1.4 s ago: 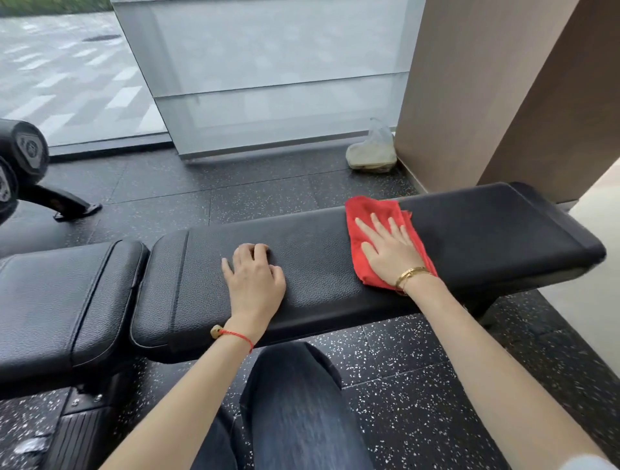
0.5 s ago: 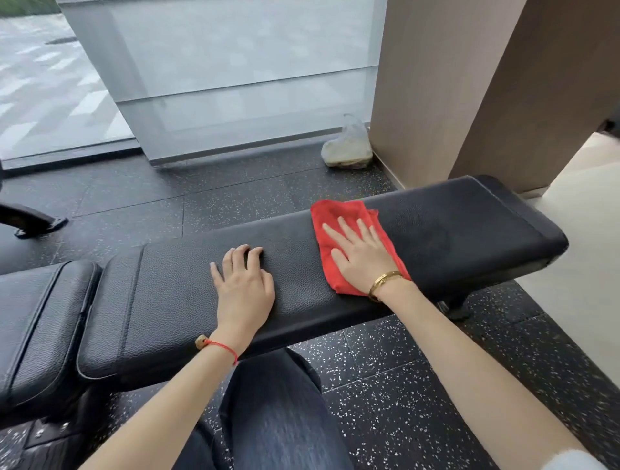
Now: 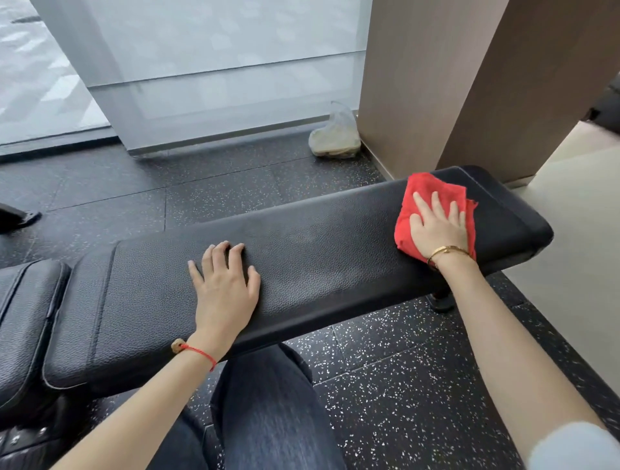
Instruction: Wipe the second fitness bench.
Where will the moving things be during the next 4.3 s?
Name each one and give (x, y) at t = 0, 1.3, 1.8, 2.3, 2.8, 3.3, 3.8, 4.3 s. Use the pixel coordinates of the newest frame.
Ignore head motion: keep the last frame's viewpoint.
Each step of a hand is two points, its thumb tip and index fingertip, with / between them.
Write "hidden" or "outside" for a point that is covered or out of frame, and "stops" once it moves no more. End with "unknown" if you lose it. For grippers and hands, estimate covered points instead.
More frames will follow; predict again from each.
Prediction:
red towel: (435, 219) (271, 233) (277, 274) (209, 271) (268, 249) (326, 268) (356, 219) (415, 239)
left hand: (249, 270)/(237, 251) (145, 296)/(140, 276) (141, 296)/(137, 275) (144, 295)/(137, 275) (142, 295)/(146, 282) (240, 269)/(242, 247) (260, 271)/(258, 250) (258, 273)/(257, 251)
right hand: (417, 215)/(419, 194) (246, 235)/(240, 210) (259, 279)/(245, 249) (187, 279)/(174, 249) (242, 251)/(241, 222) (307, 268)/(299, 238) (335, 217)/(335, 192) (397, 236)/(404, 210)

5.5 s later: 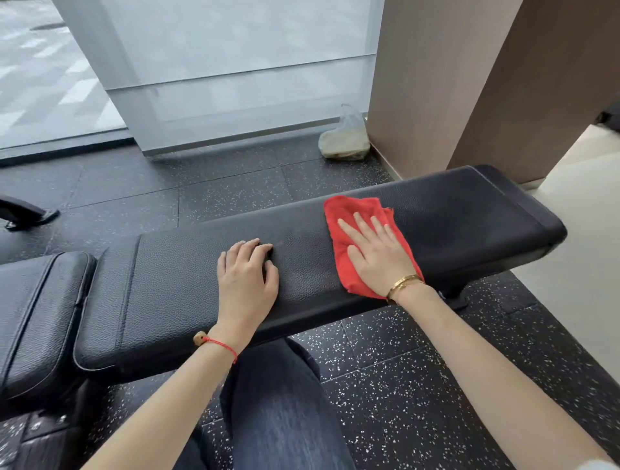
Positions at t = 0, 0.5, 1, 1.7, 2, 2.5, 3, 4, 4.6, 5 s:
red towel: (368, 245) (312, 230) (326, 259) (264, 278) (287, 243) (158, 256) (254, 262) (302, 240) (387, 226) (310, 224)
left hand: (266, 266)/(266, 251) (184, 285)/(186, 269) (181, 291)/(182, 270) (150, 298)/(151, 279) (143, 299)/(143, 280) (138, 304)/(136, 292) (137, 304)/(141, 289) (187, 283)/(183, 266) (234, 268)/(229, 247) (237, 269)/(231, 249)
right hand: (351, 246)/(342, 219) (290, 230)/(284, 206) (307, 260)/(298, 231) (247, 286)/(229, 258) (265, 242)/(258, 217) (142, 263)/(119, 247) (235, 266)/(222, 240) (279, 240)/(277, 213) (370, 224)/(371, 200) (289, 225)/(282, 202)

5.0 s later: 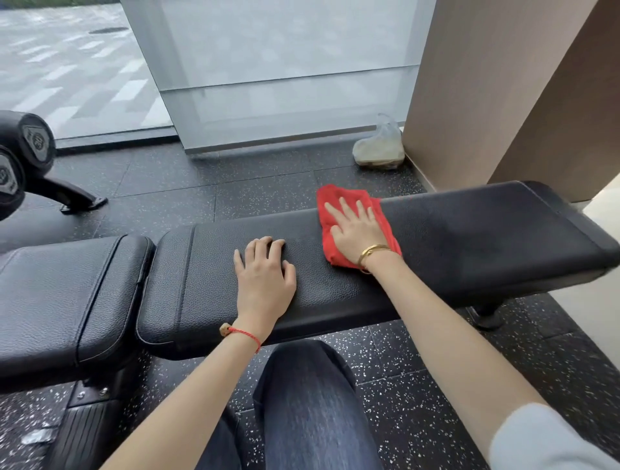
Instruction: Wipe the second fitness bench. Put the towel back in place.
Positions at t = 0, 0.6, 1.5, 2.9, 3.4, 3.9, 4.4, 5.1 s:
red towel: (356, 227) (405, 255) (484, 215) (264, 267) (260, 271) (252, 279) (252, 277) (208, 247)
left hand: (285, 263)/(280, 244) (289, 262)/(288, 248) (343, 256)/(340, 241) (214, 287)/(212, 267) (210, 288)/(209, 270) (210, 287)/(210, 269) (210, 285)/(208, 264) (27, 261)/(65, 225)
right hand: (335, 226)/(329, 203) (386, 253)/(382, 224) (464, 209)/(464, 189) (238, 273)/(230, 244) (270, 271)/(299, 242) (248, 282)/(268, 267) (247, 271)/(264, 248) (184, 233)/(231, 189)

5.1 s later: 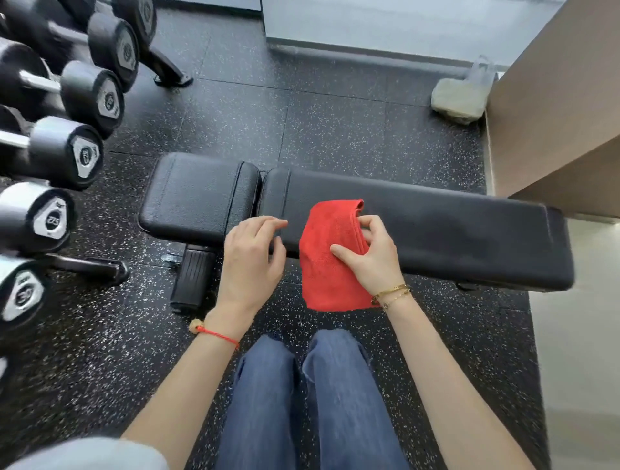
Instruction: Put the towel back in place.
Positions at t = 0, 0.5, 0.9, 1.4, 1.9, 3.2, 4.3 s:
red towel: (337, 256) (425, 439) hidden hidden hidden hidden hidden
left hand: (274, 244)/(282, 227) (86, 386)/(143, 272) unknown
right hand: (330, 248)/(350, 228) (390, 383)/(561, 26) unknown

